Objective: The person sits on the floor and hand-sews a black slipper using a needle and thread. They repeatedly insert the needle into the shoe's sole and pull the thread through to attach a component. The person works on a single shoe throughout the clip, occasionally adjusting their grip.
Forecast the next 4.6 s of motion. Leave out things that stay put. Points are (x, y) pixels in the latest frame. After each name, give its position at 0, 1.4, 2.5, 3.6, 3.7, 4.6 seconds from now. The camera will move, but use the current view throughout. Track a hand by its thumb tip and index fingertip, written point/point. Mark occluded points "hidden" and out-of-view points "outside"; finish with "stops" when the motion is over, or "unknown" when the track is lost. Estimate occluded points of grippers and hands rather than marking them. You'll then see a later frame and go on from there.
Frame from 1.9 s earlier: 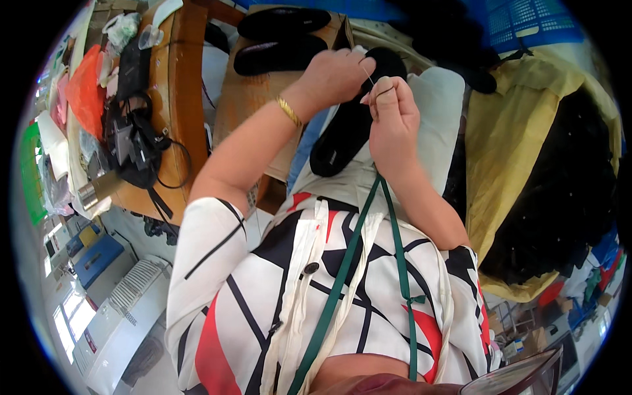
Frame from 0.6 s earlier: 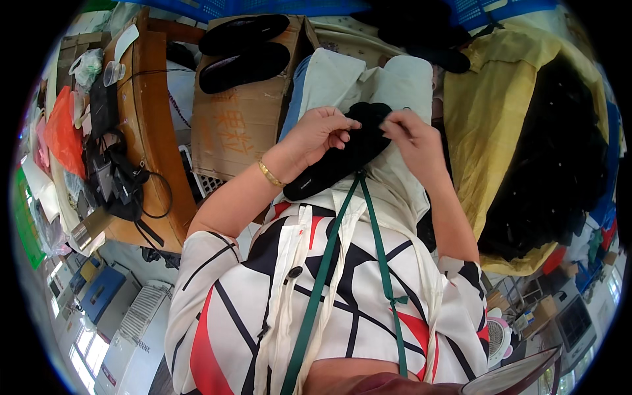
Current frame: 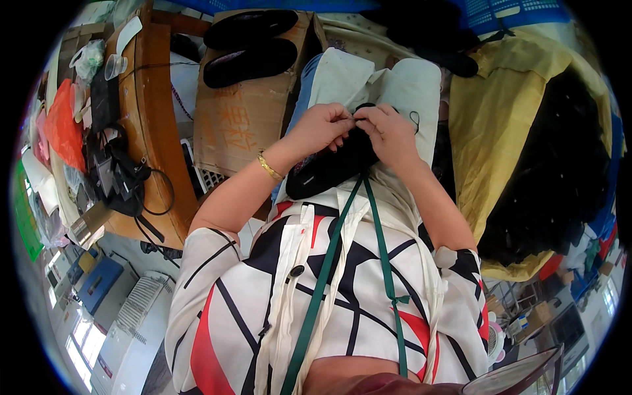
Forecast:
black slipper: (338, 160) (348, 153) (348, 157) (357, 154) (361, 154) (352, 154)
needle with black thread: (354, 119) (555, 209) (371, 123) (548, 160) (544, 165) hidden
left hand: (353, 122)/(351, 128) (360, 127)/(351, 118) (356, 133)/(354, 137) (365, 127)/(360, 125) (363, 130)/(360, 129) (365, 124)/(361, 125)
right hand: (364, 120)/(362, 118) (553, 204)/(547, 204) (381, 128)/(382, 124) (545, 156)/(540, 156) (542, 161)/(538, 160) (620, 218)/(618, 215)

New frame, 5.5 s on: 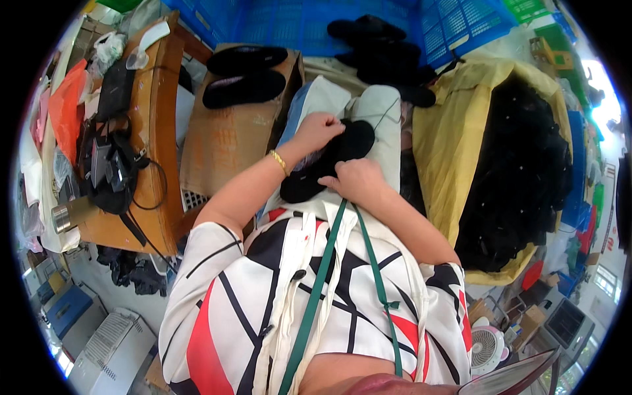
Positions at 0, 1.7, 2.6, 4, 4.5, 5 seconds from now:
black slipper: (331, 160) (328, 163) (333, 163) (319, 141) (334, 139) (354, 135)
needle with black thread: (341, 166) (362, 124) (370, 149) (378, 124) (377, 145) (398, 136)
small metal scissors: hidden (356, 140) (335, 178) stops
left hand: (343, 128)/(338, 131) (344, 127)/(341, 131) (342, 151)/(331, 154) (345, 158)/(334, 151) (342, 140)/(334, 146) (360, 129)/(357, 134)
right hand: (324, 182)/(345, 178) (355, 138)/(364, 137) (379, 151)/(380, 146) (368, 123)/(370, 122) (364, 147)/(363, 157) (392, 138)/(381, 149)

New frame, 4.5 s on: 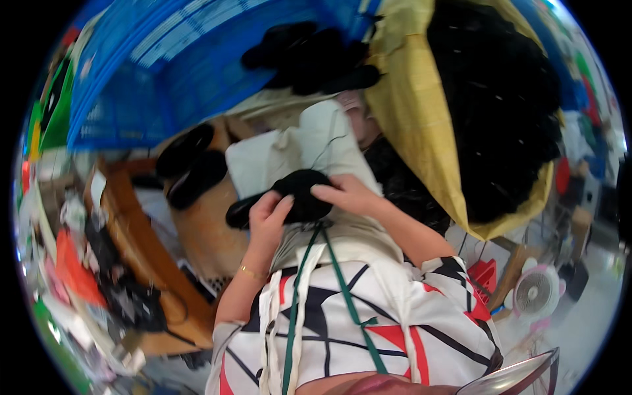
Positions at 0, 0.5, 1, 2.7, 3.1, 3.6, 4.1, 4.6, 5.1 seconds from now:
black slipper: (286, 197) (300, 189) (443, 75) hidden hidden hidden hidden hidden hidden
needle with black thread: (331, 178) (345, 161) (465, 120) (390, 148) (384, 144) (342, 187) (350, 179) (354, 181) (361, 178)
left hand: (293, 196)/(290, 205) (301, 181)/(301, 187) (303, 171)/(306, 167) (244, 191)/(238, 198) (231, 194)/(224, 198) (336, 182)/(341, 183) (349, 176)/(348, 178) (352, 179)/(351, 180) (359, 176)/(358, 177)
right hand: (317, 192)/(326, 194) (337, 171)/(336, 182) (482, 104)/(461, 102) (397, 135)/(391, 137) (389, 133)/(389, 124) (346, 189)/(338, 167) (398, 213)/(399, 210) (369, 221)/(375, 211) (407, 211)/(408, 207)

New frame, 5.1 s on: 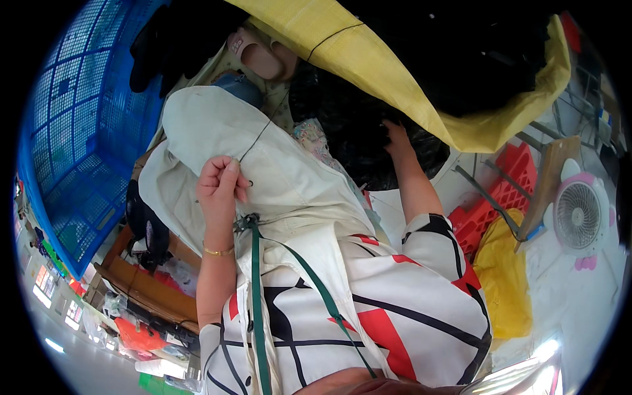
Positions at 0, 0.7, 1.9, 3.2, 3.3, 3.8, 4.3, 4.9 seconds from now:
needle with black thread: (238, 163) (166, 216) (251, 168) (211, 216) (214, 211) (215, 212) (210, 217) (224, 246)
bunch of black bows: hidden (229, 224) (193, 234) stops
black bow with silver center: hidden hidden (214, 211) (209, 228) (208, 224) (215, 229) (215, 238) (224, 251)
left hand: (233, 164)/(235, 164) (158, 221)/(161, 213) (212, 221)/(217, 216) (202, 233)/(208, 231) (200, 230)/(206, 226) (207, 237)/(211, 230) (218, 244)/(213, 234) (225, 253)/(215, 249)
right hand: (379, 119)/(381, 112) (225, 236)/(217, 205) (250, 153)/(244, 142) (207, 219)/(207, 216) (209, 215)/(209, 211) (212, 219)/(219, 215) (213, 219)/(209, 216) (231, 241)/(223, 241)

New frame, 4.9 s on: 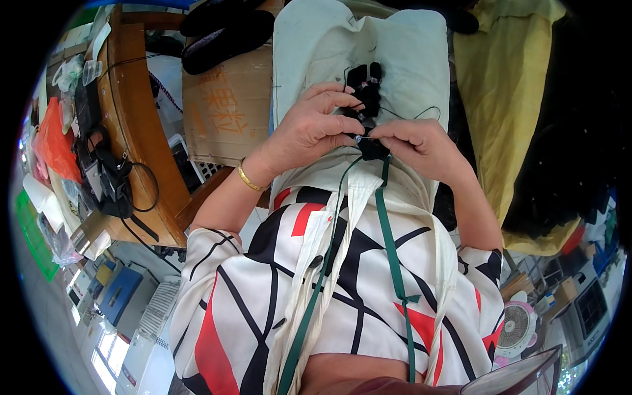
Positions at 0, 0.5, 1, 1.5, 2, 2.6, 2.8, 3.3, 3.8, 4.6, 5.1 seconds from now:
needle with black thread: (366, 137) (363, 142) (364, 150) (367, 158) (366, 160) (368, 155) (364, 157) (363, 140) (428, 169) (382, 119) (379, 94)
black bow with silver center: (360, 140) (359, 145) (360, 154) (361, 160) (361, 163) (366, 165) (366, 167) (358, 141) (355, 124) (345, 111) (346, 90)
left hand: (348, 142)/(361, 129) (349, 146)/(359, 135) (353, 160)/(361, 147) (355, 165)/(361, 154) (354, 169)/(361, 158) (357, 170)/(361, 158) (359, 168)/(360, 155) (360, 147)/(359, 139) (346, 119)/(346, 112) (354, 123)/(350, 116) (257, 45)/(243, 48)
right hand: (388, 142)/(376, 133) (390, 148)/(374, 139) (379, 149)/(370, 144) (384, 160)/(374, 159) (384, 162)/(373, 160) (373, 161)/(373, 149) (368, 161)/(368, 146) (377, 151)/(378, 148) (454, 159)/(446, 170) (391, 122)/(391, 107) (381, 100)/(381, 96)

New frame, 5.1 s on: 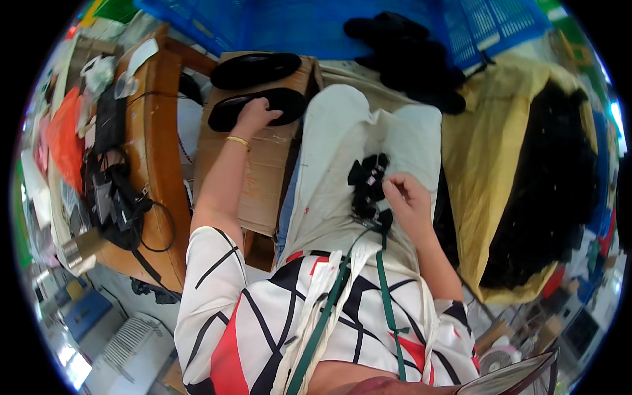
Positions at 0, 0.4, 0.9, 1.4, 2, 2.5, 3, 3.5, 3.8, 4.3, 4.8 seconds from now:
black slipper: (257, 109) (269, 149) (326, 194) (323, 191) (326, 192) (324, 194) (323, 197) (323, 198) (324, 201) (326, 206) (334, 208)
needle with black thread: (385, 181) (385, 183) (346, 189) (346, 190) (346, 193) (347, 196) (341, 183) (367, 180) (437, 195) (480, 254) (477, 298)
left hand: (278, 112)/(265, 112) (290, 148)/(274, 155) (333, 192)/(339, 195) (336, 186)/(335, 191) (339, 189)/(336, 197) (338, 189)/(335, 196) (343, 195)/(347, 198) (352, 201)/(355, 196) (345, 188)/(352, 186) (354, 189)/(358, 187) (361, 199)/(360, 185)
right hand: (386, 186)/(386, 182) (387, 189)/(384, 187) (349, 203)/(349, 199) (354, 200)/(353, 197) (354, 200)/(350, 199) (354, 204)/(352, 197) (351, 195)/(352, 191) (369, 169)/(372, 166) (462, 188)/(457, 178) (550, 375)/(544, 369) (538, 354)/(533, 348)

